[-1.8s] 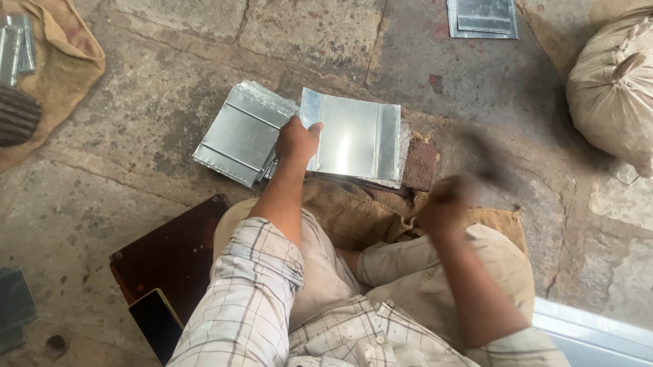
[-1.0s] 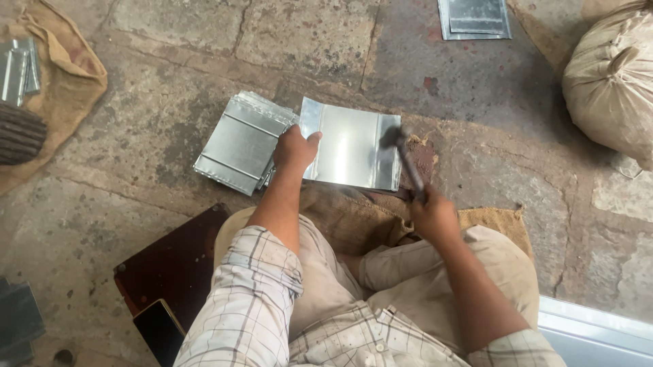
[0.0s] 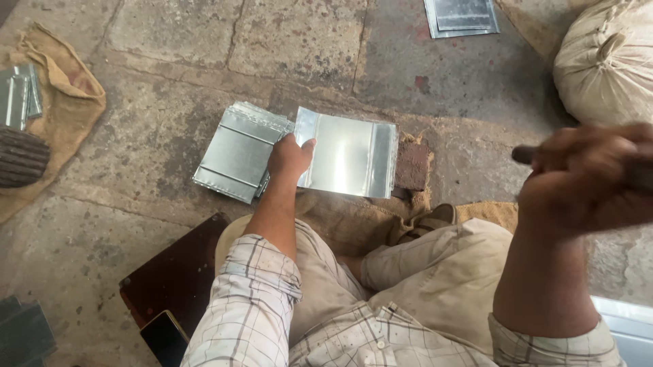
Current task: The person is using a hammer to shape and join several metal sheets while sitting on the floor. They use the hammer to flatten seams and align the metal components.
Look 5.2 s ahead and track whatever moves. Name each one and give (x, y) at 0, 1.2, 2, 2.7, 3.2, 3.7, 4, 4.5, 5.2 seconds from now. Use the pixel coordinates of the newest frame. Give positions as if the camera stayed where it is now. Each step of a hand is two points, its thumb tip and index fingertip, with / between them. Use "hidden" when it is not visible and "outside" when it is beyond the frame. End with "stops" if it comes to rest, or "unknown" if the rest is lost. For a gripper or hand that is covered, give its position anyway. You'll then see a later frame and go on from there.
ball-peen hammer: (631, 173) (460, 105) (587, 147) (571, 136) (413, 127) (452, 116) (596, 184) (496, 84) (481, 112)
seamed metal sheet: (345, 153) (343, 155) (344, 159) (344, 159) (343, 159) (329, 157) stops
left hand: (314, 141)/(295, 142) (313, 143)/(294, 145) (313, 146)/(293, 147) (314, 147)/(293, 147) (314, 147)/(293, 144) (299, 145)/(280, 139) (298, 141)/(279, 134) stops
right hand: (580, 148)/(570, 158) (458, 157)/(459, 156) (530, 150)/(530, 144) (503, 131)/(508, 138) (419, 173)/(423, 167) (446, 166)/(448, 162) (543, 155)/(559, 156) (470, 144)/(474, 143) (452, 160)/(459, 158)

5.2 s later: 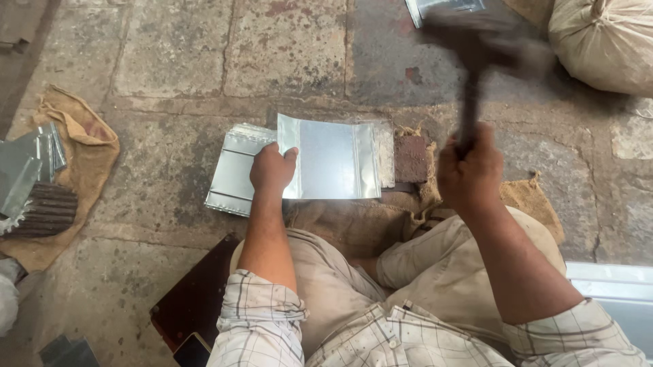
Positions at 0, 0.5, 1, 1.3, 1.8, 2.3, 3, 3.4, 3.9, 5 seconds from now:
ball-peen hammer: (471, 94) (440, 101) (416, 143) (451, 80) (407, 126) (405, 152) (427, 114) (404, 160) (402, 161) (426, 151)
left hand: (296, 150)/(278, 148) (296, 150)/(279, 150) (296, 148)/(282, 150) (297, 146)/(284, 148) (299, 145)/(294, 146) (299, 145)/(297, 144) (298, 145)/(296, 145) stops
right hand: (451, 147)/(457, 144) (442, 157)/(447, 153) (422, 148)/(418, 148) (448, 124)/(449, 112) (417, 154)/(424, 137) (412, 164)/(414, 152) (433, 146)/(433, 138) (412, 172)/(414, 163) (416, 168)/(416, 161) (424, 174)/(425, 157)

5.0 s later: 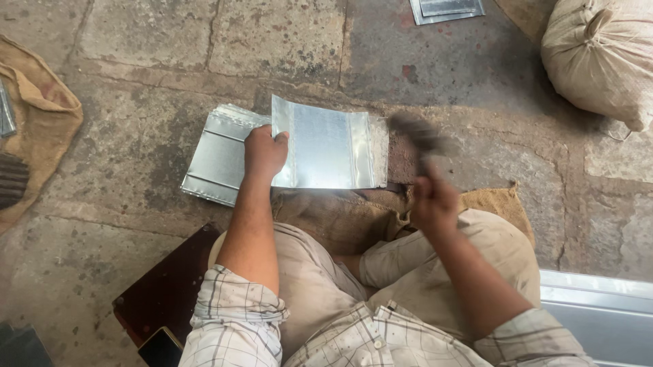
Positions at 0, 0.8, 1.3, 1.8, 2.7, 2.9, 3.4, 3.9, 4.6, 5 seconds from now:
ball-peen hammer: (420, 153) (401, 146) (386, 169) (475, 161) (411, 140) (485, 118) (421, 126) (404, 151) (392, 180) (420, 183)
seamed metal sheet: (320, 145) (316, 146) (315, 144) (314, 142) (316, 141) (315, 141) (313, 140) (311, 140) (309, 138) (307, 130)
left hand: (286, 134)/(282, 137) (280, 132)/(275, 135) (280, 132)/(276, 136) (278, 132)/(276, 137) (279, 130)/(277, 134) (277, 130)/(275, 136) (276, 128)/(269, 137) (274, 127)/(269, 137) (272, 127)/(269, 136) (268, 127)/(264, 136)
right hand: (416, 177)/(419, 159) (407, 173)/(414, 160) (397, 181)/(401, 165) (447, 185)/(447, 171) (418, 172)/(420, 162) (467, 163)/(459, 153) (428, 168)/(431, 154) (410, 177)/(415, 168) (400, 200)/(406, 189) (412, 183)/(409, 194)

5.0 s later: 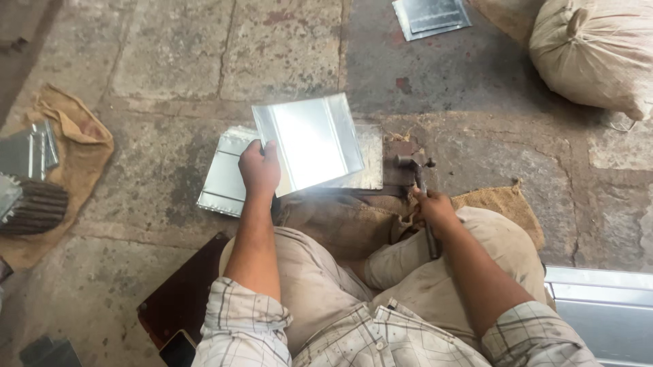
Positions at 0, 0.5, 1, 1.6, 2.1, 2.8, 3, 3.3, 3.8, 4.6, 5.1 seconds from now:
ball-peen hammer: (421, 187) (416, 186) (413, 185) (416, 185) (428, 182) (376, 187) (446, 103) (522, 200) (548, 157) (437, 185) (535, 148)
seamed metal sheet: (308, 143) (325, 149) (334, 156) (324, 154) (322, 152) (329, 148) (329, 149) (330, 147) (330, 147) (329, 149) (326, 153)
left hand: (273, 143)/(269, 151) (281, 172)/(289, 147) (298, 192)/(304, 175) (302, 164)/(297, 174) (293, 138)/(278, 153) (304, 137)/(278, 151) (302, 136)/(278, 150) (304, 135)/(280, 151) (303, 136)/(281, 152) (301, 138)/(281, 154) (301, 140)/(275, 153)
right hand: (414, 188)/(412, 198) (402, 183)/(404, 191) (399, 182)/(402, 189) (403, 186)/(405, 192) (427, 183)/(423, 190) (387, 200)/(390, 187) (442, 151)/(445, 138) (464, 194)/(463, 180) (561, 174)/(533, 146) (423, 181)/(419, 162) (516, 159)/(495, 142)

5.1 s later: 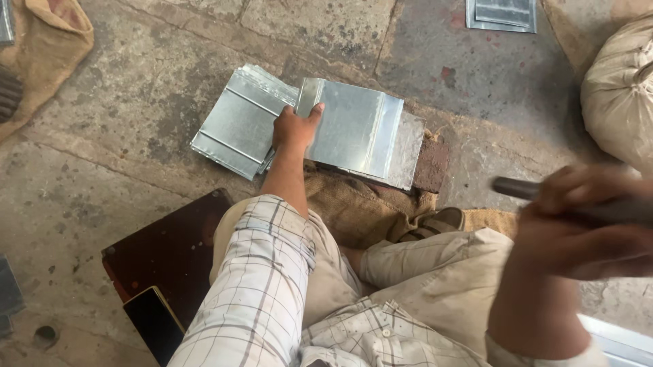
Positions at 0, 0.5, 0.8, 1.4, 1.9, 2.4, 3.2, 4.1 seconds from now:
ball-peen hammer: (617, 211) (614, 108) (400, 173) (426, 176) (583, 216) (597, 123) (500, 200) (430, 112)
seamed metal sheet: (347, 126) (350, 133) (349, 135) (345, 136) (346, 139) (345, 140) (343, 144) (337, 146)
left hand: (325, 105)/(289, 110) (325, 111)/(294, 116) (324, 113)/(292, 116) (320, 116)/(288, 117) (321, 119)/(287, 116) (321, 121)/(289, 120) (319, 123)/(286, 119) (318, 128)/(281, 120)
right hand: (593, 217)/(567, 188) (557, 169)/(545, 142) (408, 187)/(412, 173) (425, 182)/(423, 172) (522, 200)/(532, 177) (532, 177)/(542, 151) (472, 187)/(469, 173) (434, 154)/(446, 136)

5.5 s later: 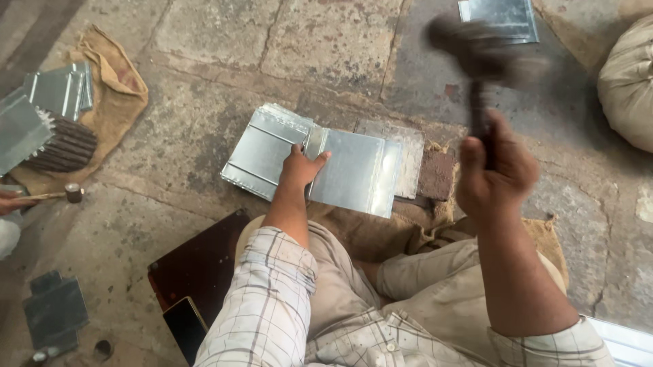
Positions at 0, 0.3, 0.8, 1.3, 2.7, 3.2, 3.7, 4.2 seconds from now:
ball-peen hammer: (480, 100) (397, 164) (490, 157) (463, 122) (418, 159) (415, 185) (415, 192) (439, 197)
seamed metal sheet: (353, 170) (350, 169) (351, 172) (349, 172) (354, 158) (351, 154) (347, 149) (338, 149)
left hand: (331, 155)/(298, 145) (330, 152)/(297, 144) (331, 154)/(294, 145) (330, 155)/(294, 145) (333, 143)/(300, 140) (329, 137)/(298, 138) (320, 135)/(305, 143) (288, 133)/(297, 137)
right hand: (467, 143)/(476, 124) (410, 173)/(412, 161) (453, 169)/(454, 157) (440, 148)/(446, 132) (420, 188)/(427, 172) (421, 208)/(426, 190) (426, 217)/(429, 205) (424, 206)/(428, 208)

